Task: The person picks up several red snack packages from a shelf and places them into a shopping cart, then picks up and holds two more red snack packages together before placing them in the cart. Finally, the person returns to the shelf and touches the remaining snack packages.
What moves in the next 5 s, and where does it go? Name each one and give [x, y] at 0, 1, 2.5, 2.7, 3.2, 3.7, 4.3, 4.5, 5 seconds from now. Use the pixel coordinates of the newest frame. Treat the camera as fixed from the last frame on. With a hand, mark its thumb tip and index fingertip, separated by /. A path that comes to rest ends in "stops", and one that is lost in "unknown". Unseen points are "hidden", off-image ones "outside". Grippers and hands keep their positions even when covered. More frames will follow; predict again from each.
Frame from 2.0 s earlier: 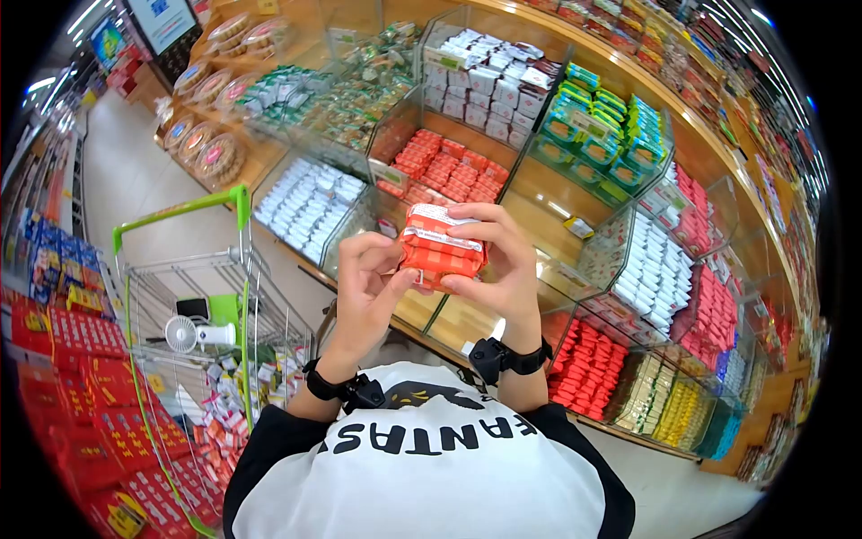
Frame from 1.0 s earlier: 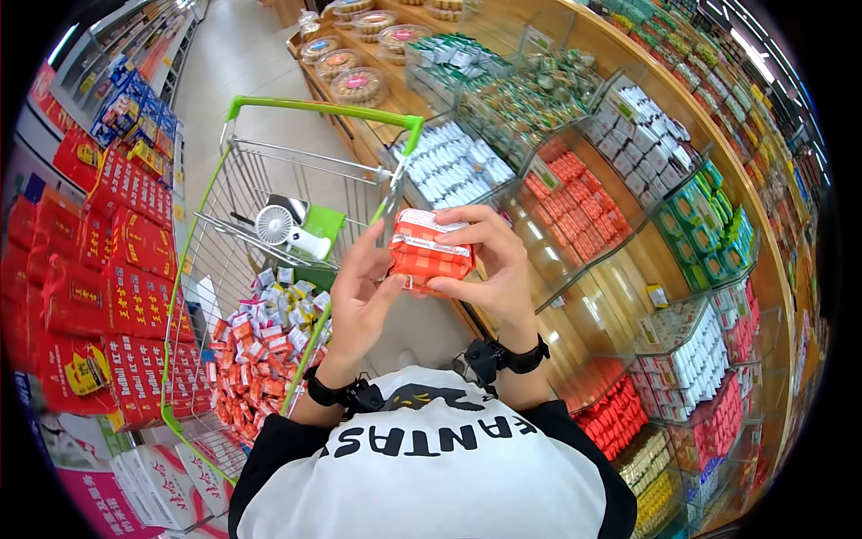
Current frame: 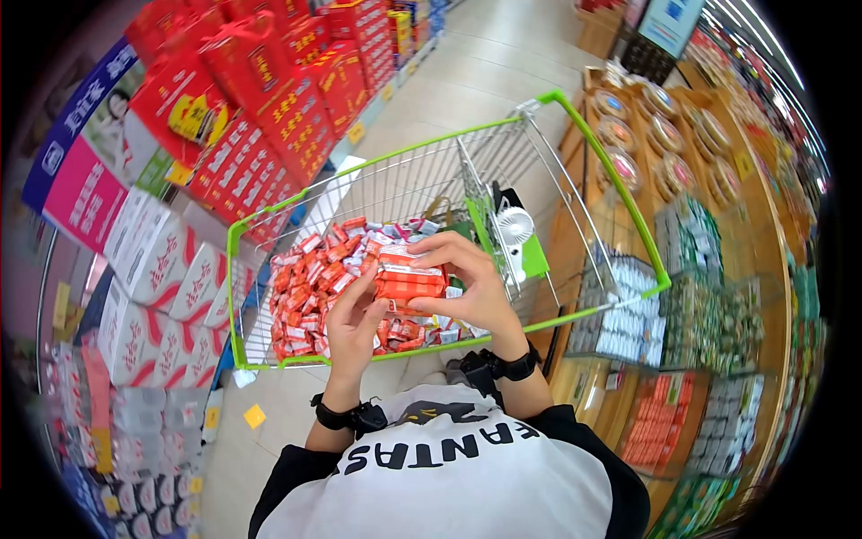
stack of red checkered snack packs: [408, 279] [359, 310] hidden hidden hidden hidden hidden hidden hidden
left hand: [384, 298]/[374, 262] [353, 321]/[355, 319] [347, 310]/[354, 305] [380, 294]/[389, 291] [462, 318]/[471, 320] [499, 347]/[506, 351] [553, 363]/[558, 366] [574, 374]/[578, 378] [628, 425]/[628, 429]
right hand: [416, 301]/[418, 262] [359, 317]/[362, 283] [384, 271]/[376, 264] [423, 267]/[419, 257] [520, 301]/[515, 290] [558, 336]/[555, 326] [611, 364]/[610, 354] [630, 380]/[632, 369] [666, 446]/[669, 437]

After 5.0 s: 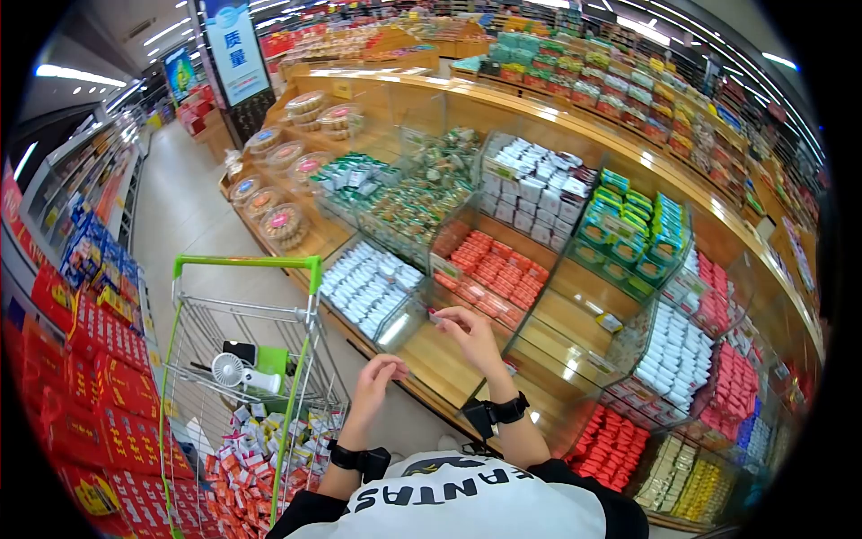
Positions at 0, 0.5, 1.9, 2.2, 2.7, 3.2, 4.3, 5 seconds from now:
left hand: [393, 361]/[402, 361] [443, 338]/[452, 340] [478, 247]/[477, 248] [470, 265]/[469, 265] [456, 277]/[461, 284] stops
right hand: [446, 319]/[438, 313] [506, 314]/[502, 307] [507, 248]/[505, 247] [491, 261]/[487, 263] [489, 274]/[487, 279] [488, 280]/[488, 282] stops

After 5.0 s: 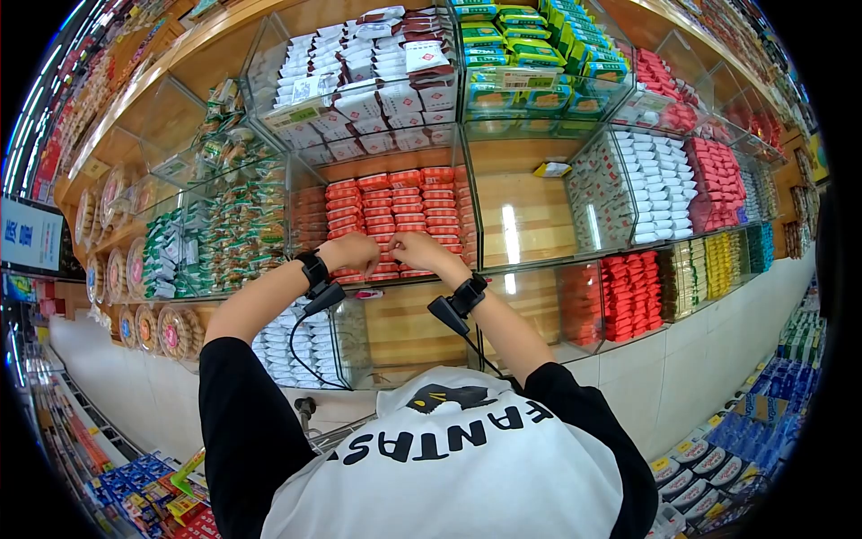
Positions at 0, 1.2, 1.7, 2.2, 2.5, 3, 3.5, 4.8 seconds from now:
pair of red checkered snack packs: hidden [380, 228] [394, 259] [384, 336] [378, 374] [383, 432] [428, 470] [429, 538]
left hand: [360, 266]/[363, 273] [376, 195]/[379, 184] [385, 288]/[360, 242] [383, 361]/[338, 321] [383, 399]/[355, 383] [390, 451]/[360, 448] [431, 484]/[399, 495] [438, 534]/outside
right hand: [392, 249]/[393, 246] [376, 244]/[383, 216] [390, 272]/[395, 232] [378, 367]/[384, 312] [384, 396]/[379, 337] [397, 443]/[377, 399] [435, 473]/[420, 446] [450, 538]/[416, 530]

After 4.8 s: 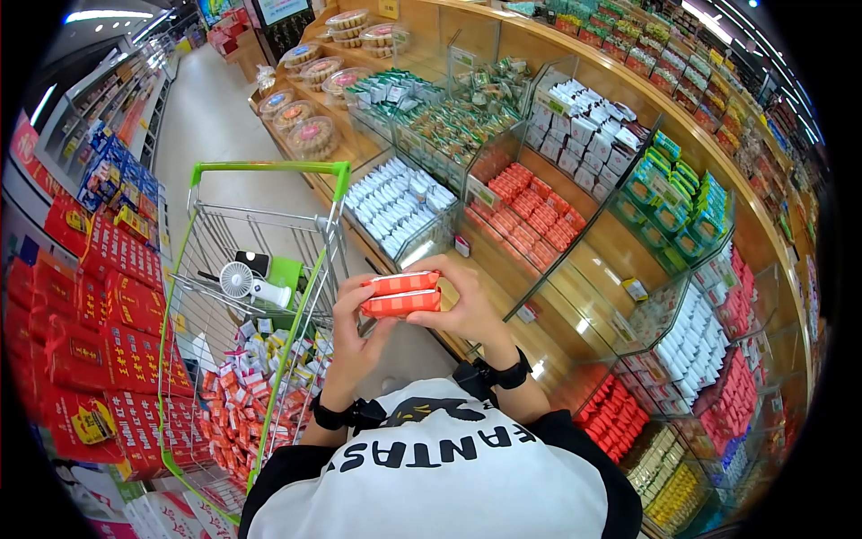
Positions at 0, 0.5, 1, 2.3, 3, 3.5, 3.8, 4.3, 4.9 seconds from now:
pair of red checkered snack packs: [401, 294] [306, 298] [215, 322] [176, 415] [229, 440] [185, 452] hidden hidden hidden
left hand: [396, 314]/[368, 284] [307, 319]/[277, 291] unknown
right hand: [408, 317]/[414, 268] [315, 317]/[313, 274] [224, 335]/[218, 302] [173, 409]/[167, 390] [221, 434]/[222, 421] [189, 438]/[175, 429] [207, 436]/[200, 432] [213, 428]/[214, 427] [219, 385]/[218, 382]

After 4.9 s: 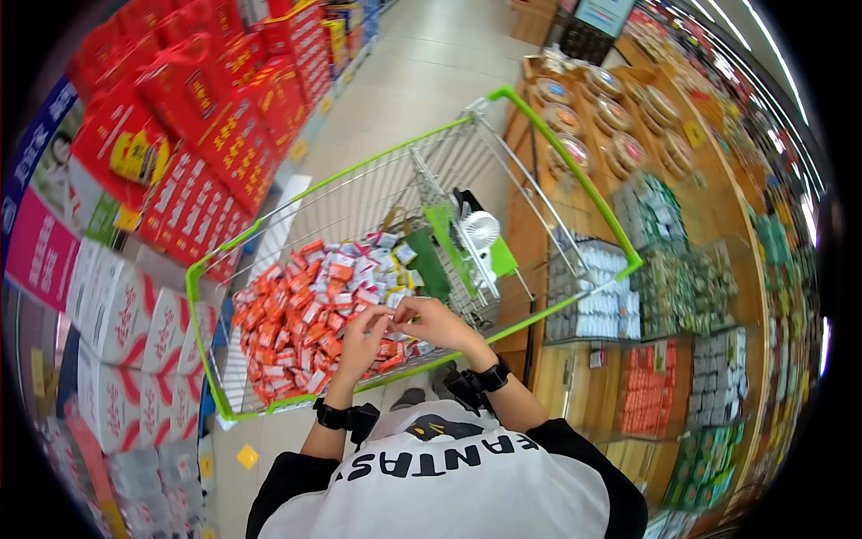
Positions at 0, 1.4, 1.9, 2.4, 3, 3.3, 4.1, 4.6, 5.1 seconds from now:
left hand: [386, 317]/[391, 312] [560, 377]/[557, 375] [626, 422]/[621, 421] [654, 421]/[649, 422] [690, 376]/[685, 379] [688, 366]/[682, 369] [661, 367]/[651, 360] stops
right hand: [399, 325]/[398, 318] [547, 388]/[546, 371] [617, 426]/[618, 419] [653, 429]/[651, 424] [702, 419]/[696, 418] [707, 403]/[701, 403] [670, 382]/[658, 379] stops

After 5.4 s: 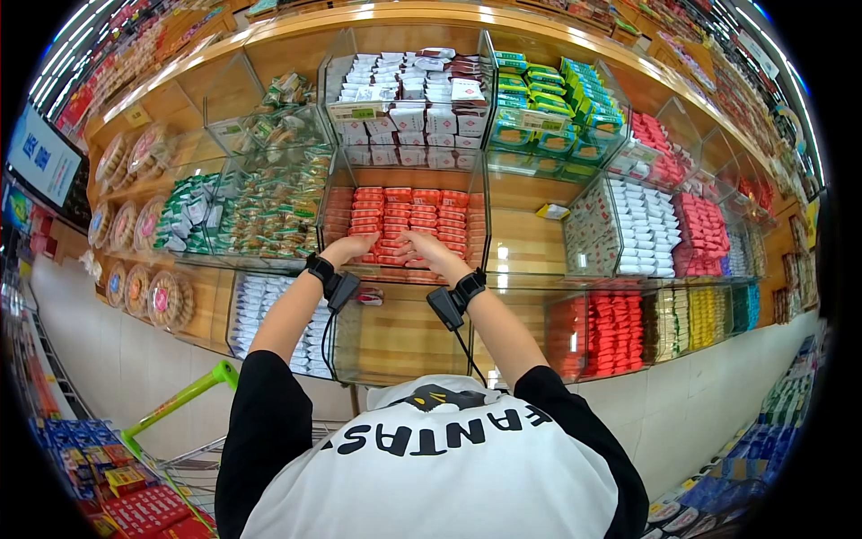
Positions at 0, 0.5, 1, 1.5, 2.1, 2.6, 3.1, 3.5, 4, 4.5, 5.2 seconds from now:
pair of red checkered snack packs: hidden hidden hidden hidden hidden [386, 248] [395, 241] [399, 227] [383, 225] [367, 294] [305, 371]
left hand: [380, 230]/[369, 237] [379, 228]/[369, 236] [380, 232]/[366, 243] [375, 226]/[367, 237] [377, 226]/[364, 241] [374, 219]/[370, 237] [382, 210]/[392, 224] [383, 214]/[393, 213] [375, 237]/[358, 203] [365, 314]/[338, 271] [304, 390]/[271, 356]
right hand: [404, 226]/[397, 239] [403, 228]/[397, 239] [402, 229]/[397, 238] [402, 231]/[399, 237] [401, 230]/[399, 236] [400, 238]/[399, 236] [395, 257]/[398, 227] [399, 241]/[413, 219] [394, 241]/[399, 211] [383, 319]/[369, 266] [325, 390]/[303, 346]

